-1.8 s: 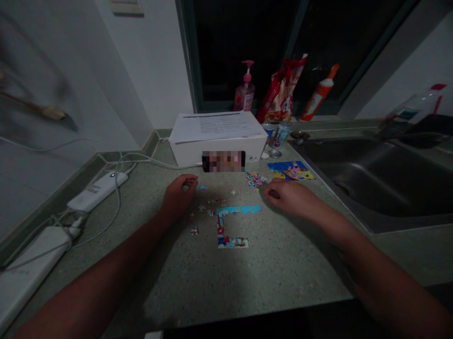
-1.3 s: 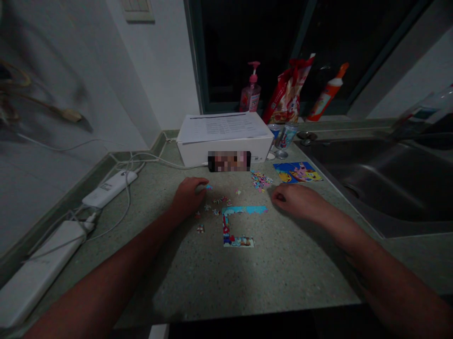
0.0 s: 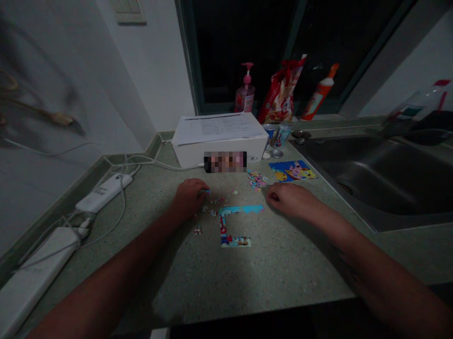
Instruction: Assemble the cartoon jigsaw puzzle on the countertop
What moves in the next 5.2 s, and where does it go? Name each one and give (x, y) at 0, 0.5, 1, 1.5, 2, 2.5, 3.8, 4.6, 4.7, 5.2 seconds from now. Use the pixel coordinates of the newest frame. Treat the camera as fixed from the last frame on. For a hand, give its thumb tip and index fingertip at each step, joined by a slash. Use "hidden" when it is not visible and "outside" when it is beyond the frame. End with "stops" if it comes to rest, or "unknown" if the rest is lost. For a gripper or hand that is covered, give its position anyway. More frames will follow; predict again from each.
light blue and pink puzzle piece: (207, 191) (207, 192) (207, 193) (207, 193) (207, 192) (207, 194) hidden (207, 194) (206, 195) (216, 204)
right hand: (273, 199)/(272, 203) (269, 197)/(267, 200) (263, 195)/(262, 199) stops

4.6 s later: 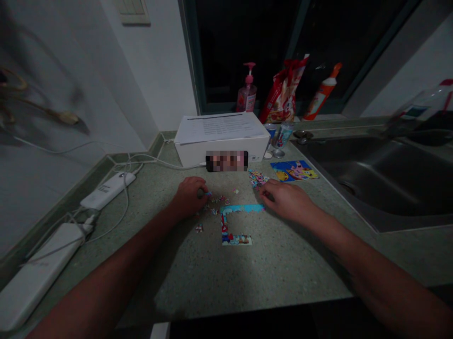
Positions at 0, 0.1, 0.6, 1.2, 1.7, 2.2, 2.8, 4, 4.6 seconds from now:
light blue and pink puzzle piece: (209, 193) (208, 194) (217, 203) (234, 218) (238, 219) (240, 222) (239, 221) (266, 199) (267, 206)
left hand: (205, 196)/(205, 193) (204, 196)/(205, 193) (206, 196)/(207, 195) (228, 222)/(231, 218) (233, 218)/(232, 215) (236, 222)/(235, 216) (233, 221)/(235, 210) (204, 185)/(202, 182) (205, 186)/(203, 182)
right hand: (264, 195)/(263, 199) (263, 194)/(263, 198) (263, 195)/(262, 200) (237, 221)/(236, 220) (240, 223)/(235, 217) (239, 227)/(236, 219) (240, 226)/(235, 218) (268, 203)/(264, 200) (267, 210)/(267, 207)

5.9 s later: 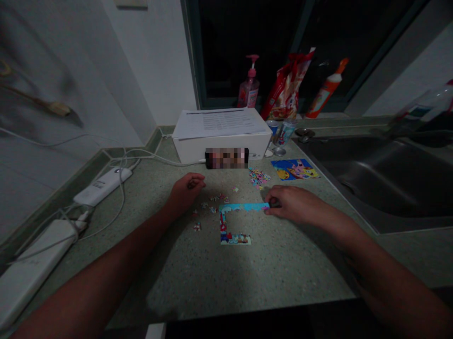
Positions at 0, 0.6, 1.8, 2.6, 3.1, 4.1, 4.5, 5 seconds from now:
left hand: (204, 184)/(203, 180) (204, 184)/(203, 180) (204, 184)/(203, 181) (205, 185)/(204, 181) (205, 184)/(203, 181) (204, 185)/(204, 181) (210, 197)/(211, 196) (210, 198)/(212, 198)
right hand: (268, 210)/(266, 205) (270, 204)/(267, 203) (273, 196)/(271, 201) (269, 196)/(269, 200) stops

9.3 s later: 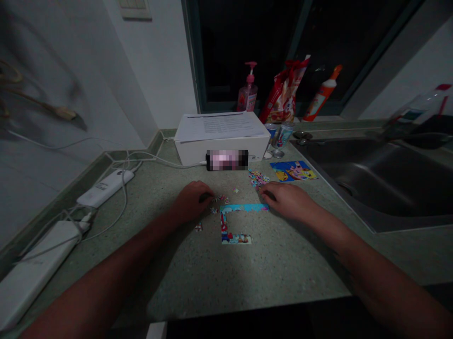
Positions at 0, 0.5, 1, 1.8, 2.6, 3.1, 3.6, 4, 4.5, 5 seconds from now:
left hand: (210, 198)/(213, 198) (210, 199)/(213, 198) (216, 200)/(223, 199) (220, 206)/(228, 203) (219, 206)/(229, 204) (202, 184)/(205, 185) (200, 179)/(200, 182) (209, 195)/(212, 189) (213, 200)/(219, 196) (215, 198)/(215, 196)

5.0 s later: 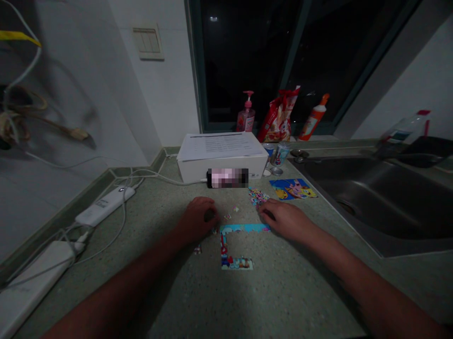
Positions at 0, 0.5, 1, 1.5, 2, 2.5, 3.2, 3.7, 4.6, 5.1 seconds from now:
left hand: (215, 217)/(215, 214) (211, 219)/(216, 214) (209, 216)/(215, 213) (210, 216)/(215, 214) (208, 211)/(211, 210) (194, 212)/(196, 214) (190, 226)/(194, 227) (199, 226)/(200, 227) (198, 224)/(200, 226) (197, 221)/(198, 224)

